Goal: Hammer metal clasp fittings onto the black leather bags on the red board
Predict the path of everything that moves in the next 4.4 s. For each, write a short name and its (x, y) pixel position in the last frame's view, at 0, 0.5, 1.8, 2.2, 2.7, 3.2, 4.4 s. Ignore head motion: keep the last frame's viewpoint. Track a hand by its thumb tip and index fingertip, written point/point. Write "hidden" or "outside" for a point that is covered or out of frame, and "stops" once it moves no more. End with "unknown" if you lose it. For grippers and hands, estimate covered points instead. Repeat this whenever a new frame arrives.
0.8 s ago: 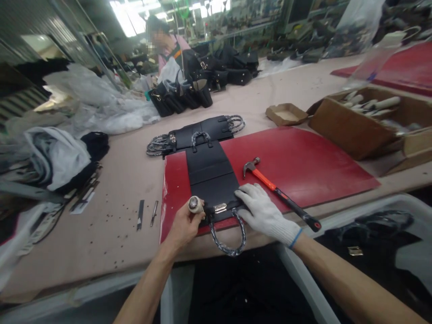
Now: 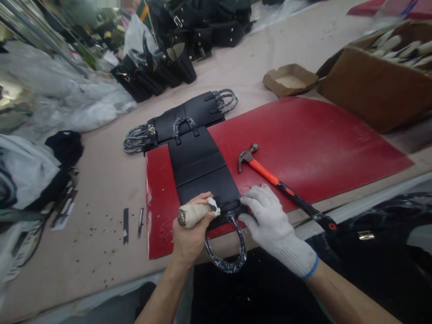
claw hammer with orange and black handle: (281, 186) (281, 186) (281, 186) (281, 186) (281, 186) (282, 187) outside
punch tool wrapped in white tape: (196, 214) (213, 210) (214, 204) (218, 201) (219, 202) (225, 198) (226, 199)
left hand: (213, 211)/(207, 203) (226, 210)/(221, 204) (226, 209)/(221, 201) (227, 206)/(225, 199) (227, 204)/(226, 198) (231, 204)/(232, 195) (234, 205)/(235, 204)
right hand: (243, 211)/(240, 203) (247, 211)/(241, 208) (249, 211)/(240, 210) (249, 212)/(240, 211) (257, 225)/(245, 216) (291, 208)/(291, 193) (379, 237)/(348, 217)

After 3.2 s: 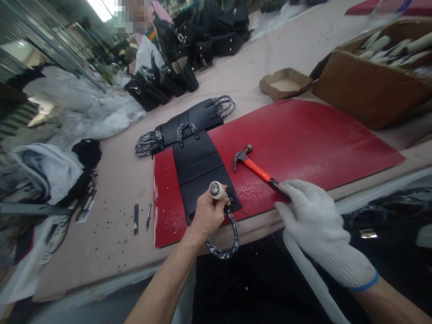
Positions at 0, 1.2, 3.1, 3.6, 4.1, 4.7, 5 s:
claw hammer with orange and black handle: (273, 183) (350, 173) (280, 180) stops
punch tool wrapped in white tape: (217, 191) (222, 188) (116, 223) stops
left hand: (225, 199)/(227, 190) (228, 199)/(228, 198) (122, 227)/(120, 233) (198, 213)/(197, 212) (192, 217)/(203, 216) (189, 225)/(200, 225) (189, 226)/(200, 225)
right hand: (279, 200)/(279, 187) (302, 202)/(298, 196) (238, 207)/(227, 193) (224, 206)/(225, 195) (220, 202)/(219, 203) (214, 206)/(215, 205) (215, 209)/(213, 207)

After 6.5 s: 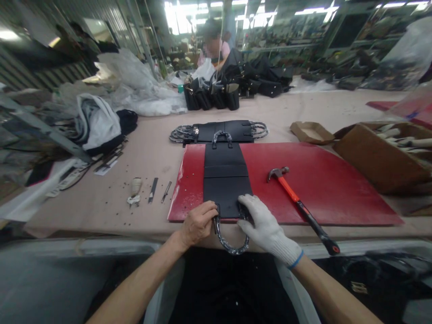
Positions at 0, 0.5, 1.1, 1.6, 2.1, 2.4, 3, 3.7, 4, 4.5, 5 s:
claw hammer with orange and black handle: (298, 202) (298, 202) (298, 202) (298, 202) (298, 202) (298, 202) (298, 202) (298, 202) (295, 203) (300, 196) (266, 208)
flat metal chisel: (153, 190) (153, 190) (152, 187) (168, 181) (213, 198) (212, 203) (213, 202) (221, 201) (225, 199) stops
left hand: (209, 215)/(219, 217) (182, 197)/(188, 193) (156, 192)/(152, 194) (172, 182)/(168, 181) (218, 201)/(218, 197) (217, 205)/(217, 201) (218, 205)/(219, 202) (221, 204)/(227, 202) stops
right hand: (244, 220)/(239, 199) (236, 213)/(234, 195) (236, 216)/(233, 197) (237, 217)/(233, 197) (237, 218)/(233, 198) (238, 219)/(232, 198) (238, 219)/(232, 198) (268, 203)/(269, 192) (301, 210)/(301, 203) (290, 198)/(283, 202) (274, 204)/(275, 212)

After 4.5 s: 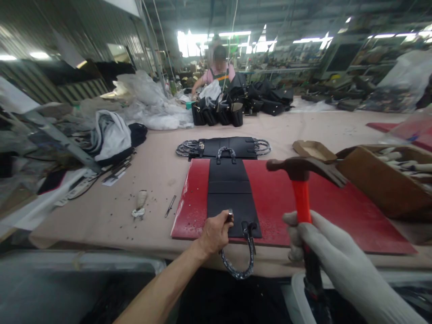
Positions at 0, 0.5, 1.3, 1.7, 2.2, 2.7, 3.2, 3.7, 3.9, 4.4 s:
claw hammer with orange and black handle: (304, 221) (271, 232) (287, 215) (292, 221) stops
right hand: (295, 223)/(288, 226) (279, 229)/(280, 237) (283, 218)/(283, 214) (248, 227)/(243, 214) stops

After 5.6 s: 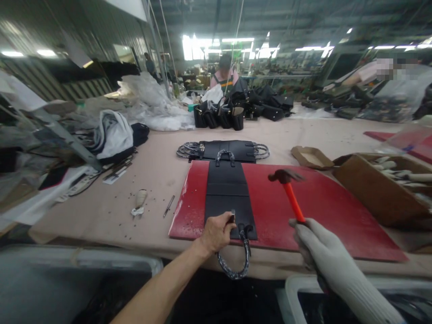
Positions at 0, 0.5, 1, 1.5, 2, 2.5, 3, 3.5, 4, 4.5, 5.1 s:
claw hammer with orange and black handle: (300, 219) (304, 211) (275, 232) (283, 220) (286, 229) stops
flat metal chisel: (232, 217) (232, 215) (233, 218) (232, 218) (213, 203) (152, 193) (158, 201) stops
thin round metal hole punch: (169, 206) (169, 206) (169, 206) (169, 206) (169, 206) (169, 206) (171, 199) (182, 200) (223, 212) (225, 213) (228, 216)
left hand: (231, 224)/(234, 222) (231, 224)/(235, 222) (231, 224)/(234, 224) (231, 223)/(234, 223) (217, 206)/(216, 205) (156, 200)/(156, 202) (171, 201)/(168, 204) (187, 198)/(180, 199) (225, 212)/(223, 213) (226, 214)/(226, 215) (228, 218)/(231, 220)
right hand: (296, 223)/(290, 226) (288, 220)/(286, 227) (283, 230)/(283, 235) (276, 224)/(276, 216) (246, 230)/(242, 217) (243, 229)/(242, 213) (242, 231)/(241, 215) (241, 235)/(239, 217) (242, 236)/(239, 218) unknown

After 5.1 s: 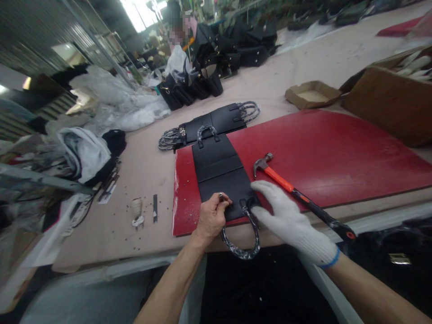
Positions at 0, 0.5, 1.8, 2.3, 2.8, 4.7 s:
claw hammer with orange and black handle: (295, 192) (300, 187) hidden hidden (288, 173) (288, 173)
thin round metal hole punch: (225, 200) (225, 200) (229, 201) (202, 193) (176, 186) (160, 201)
black leather bag panel with wrapped handles: (220, 174) (220, 174) (220, 174) (220, 174) (220, 174) (253, 237)
right hand: (259, 204)/(254, 184) (304, 195)/(299, 191) unknown

